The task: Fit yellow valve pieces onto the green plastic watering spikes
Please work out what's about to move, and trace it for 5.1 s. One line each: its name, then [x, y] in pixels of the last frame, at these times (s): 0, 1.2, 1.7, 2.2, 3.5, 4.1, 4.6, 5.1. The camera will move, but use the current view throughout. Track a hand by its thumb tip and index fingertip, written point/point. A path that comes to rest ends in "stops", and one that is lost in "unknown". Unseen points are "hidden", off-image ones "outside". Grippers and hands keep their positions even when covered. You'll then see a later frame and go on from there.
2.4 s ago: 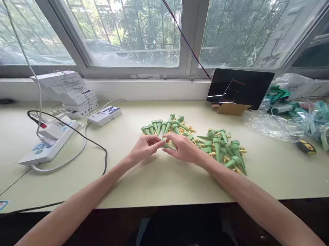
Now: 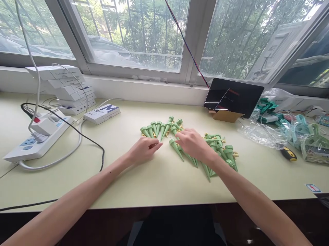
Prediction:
green plastic watering spike: [176, 149] [200, 132] [201, 138] [202, 139] hidden hidden hidden hidden
right hand: [176, 141]/[178, 143] [192, 132]/[195, 123] [196, 139]/[199, 135] [195, 139]/[198, 137] [181, 145]/[180, 146] [183, 135]/[182, 136] [185, 141]/[182, 135] [187, 140]/[183, 136]

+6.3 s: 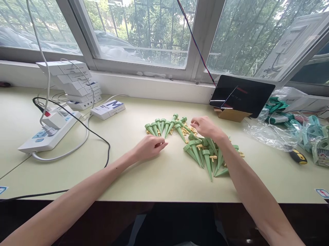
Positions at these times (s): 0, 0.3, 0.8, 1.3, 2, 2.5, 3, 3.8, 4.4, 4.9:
green plastic watering spike: hidden hidden [180, 122] [179, 121] [170, 143] [169, 148] [165, 146] [165, 147] [165, 150] [166, 150]
left hand: [166, 144]/[158, 151] [166, 144]/[158, 150] [166, 144]/[159, 151] [167, 144]/[158, 151] [163, 134]/[165, 133] [166, 138]/[170, 137] [166, 134]/[167, 138] [169, 137]/[165, 138] [169, 139]/[166, 143] [169, 139]/[165, 143]
right hand: [192, 124]/[191, 127] [184, 123]/[178, 121] [182, 125]/[178, 123] [182, 122]/[181, 121] [170, 134]/[173, 134] [166, 139]/[170, 141] [165, 142]/[165, 133] [165, 144]/[164, 133] [165, 144]/[167, 142] [175, 129]/[177, 132]

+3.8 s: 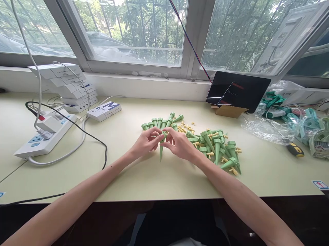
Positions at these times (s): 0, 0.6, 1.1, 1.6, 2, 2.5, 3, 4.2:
small yellow valve piece: hidden hidden hidden hidden [180, 126] [176, 122] [166, 135] [164, 137]
right hand: [162, 144]/[161, 133] [162, 143]/[164, 141] [172, 128]/[174, 131] [181, 125]/[179, 130] [185, 126]/[181, 132] [179, 122]/[177, 126] [169, 137]/[168, 141] [166, 135]/[166, 139]

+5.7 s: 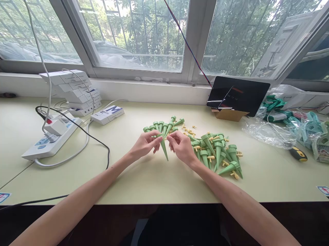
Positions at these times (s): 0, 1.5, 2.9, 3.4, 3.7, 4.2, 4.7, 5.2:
right hand: [167, 136]/[169, 141] [168, 137]/[168, 140] [169, 137]/[172, 146] [169, 137]/[167, 137] [170, 137]/[168, 142] [170, 138]/[171, 145] [169, 139]/[170, 146] [168, 140]/[171, 148]

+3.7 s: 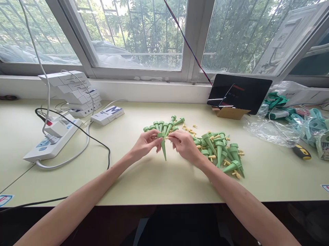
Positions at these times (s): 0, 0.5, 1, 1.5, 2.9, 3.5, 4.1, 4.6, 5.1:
right hand: [170, 137]/[168, 142] [170, 138]/[171, 145] [169, 139]/[171, 146] stops

